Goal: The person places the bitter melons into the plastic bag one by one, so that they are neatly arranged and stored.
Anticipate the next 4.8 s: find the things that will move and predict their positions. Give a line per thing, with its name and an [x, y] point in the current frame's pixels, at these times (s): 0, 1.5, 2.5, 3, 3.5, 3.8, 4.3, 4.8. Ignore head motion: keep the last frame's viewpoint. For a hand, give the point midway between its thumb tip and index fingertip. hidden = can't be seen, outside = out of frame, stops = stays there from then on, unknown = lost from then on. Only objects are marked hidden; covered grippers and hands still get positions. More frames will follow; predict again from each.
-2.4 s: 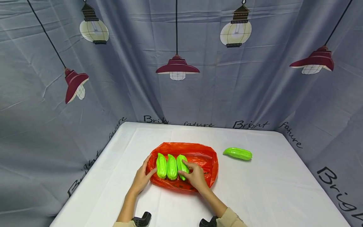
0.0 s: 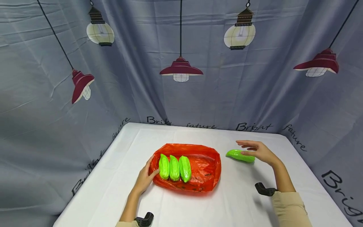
green bitter melon: [241, 156] [241, 156] [241, 158] [240, 158] [236, 149] [231, 147] [215, 148] [202, 160]
right hand: [243, 147] [244, 154] [242, 157] [241, 155] [239, 148] [235, 148] [219, 150] [204, 161]

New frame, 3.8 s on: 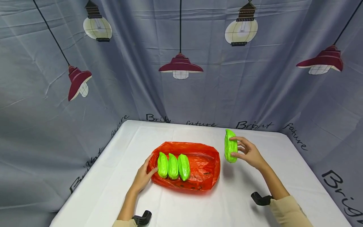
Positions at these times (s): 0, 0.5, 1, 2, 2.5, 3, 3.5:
green bitter melon: [231, 146] [214, 148] [201, 160] [195, 168] [196, 169] [195, 170] hidden
right hand: [235, 147] [218, 149] [203, 161] [196, 168] stops

